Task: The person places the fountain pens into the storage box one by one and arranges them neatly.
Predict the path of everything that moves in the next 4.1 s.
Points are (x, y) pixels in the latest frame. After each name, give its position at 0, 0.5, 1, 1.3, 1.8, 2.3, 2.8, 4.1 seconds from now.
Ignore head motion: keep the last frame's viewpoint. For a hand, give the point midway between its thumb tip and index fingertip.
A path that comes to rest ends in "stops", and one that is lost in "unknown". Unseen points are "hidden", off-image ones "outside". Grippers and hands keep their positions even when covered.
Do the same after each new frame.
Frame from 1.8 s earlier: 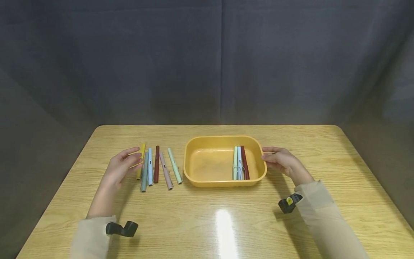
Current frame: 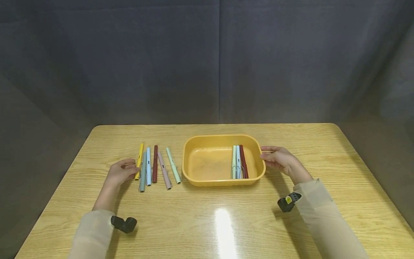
yellow fountain pen: (139, 161) (140, 161) (140, 161) (140, 161) (137, 160) (137, 153) (147, 145) (195, 143)
left hand: (142, 164) (144, 163) (145, 164) (144, 164) (141, 162) (142, 155) (151, 148) (196, 147)

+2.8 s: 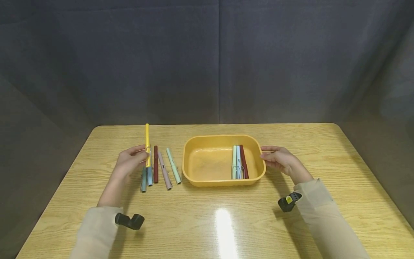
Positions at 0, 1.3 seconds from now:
yellow fountain pen: (148, 145) (195, 144)
left hand: (151, 149) (196, 147)

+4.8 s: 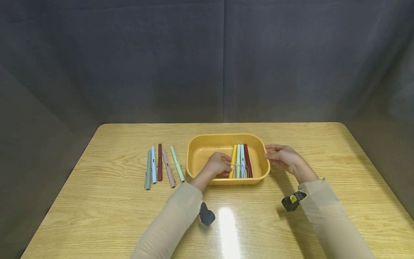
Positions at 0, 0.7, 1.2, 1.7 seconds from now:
left hand: (231, 163) (232, 163) (232, 161) (231, 153)

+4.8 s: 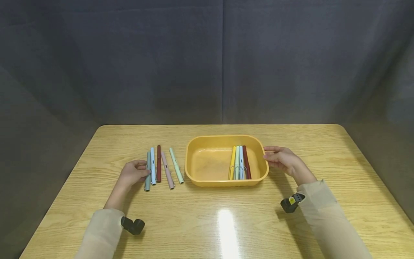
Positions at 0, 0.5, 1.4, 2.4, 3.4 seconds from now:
gray-green fountain pen: (148, 172) (148, 171) (143, 169) (157, 151) (195, 147)
left hand: (152, 165) (152, 166) (148, 163) (160, 146) (196, 142)

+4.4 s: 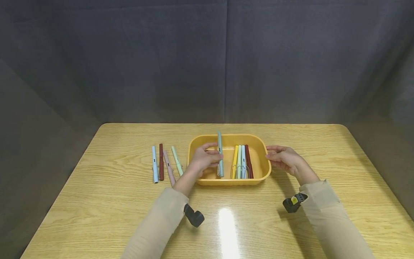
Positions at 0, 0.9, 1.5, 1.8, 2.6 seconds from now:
gray-green fountain pen: (221, 155) (227, 159) (228, 160) stops
left hand: (221, 149) (228, 156) (228, 157) stops

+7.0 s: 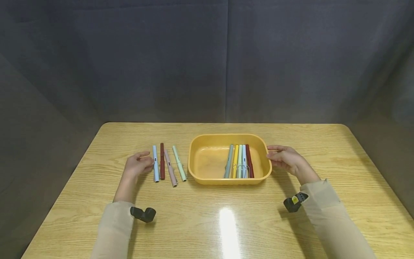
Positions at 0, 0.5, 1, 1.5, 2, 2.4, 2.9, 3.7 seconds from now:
light blue fountain pen: (155, 163) (155, 163) (156, 163) (156, 163) (154, 163) (153, 159) (158, 149) (185, 140)
left hand: (156, 154) (158, 157) (159, 158) (160, 159) (159, 158) (157, 154) (161, 145) (188, 137)

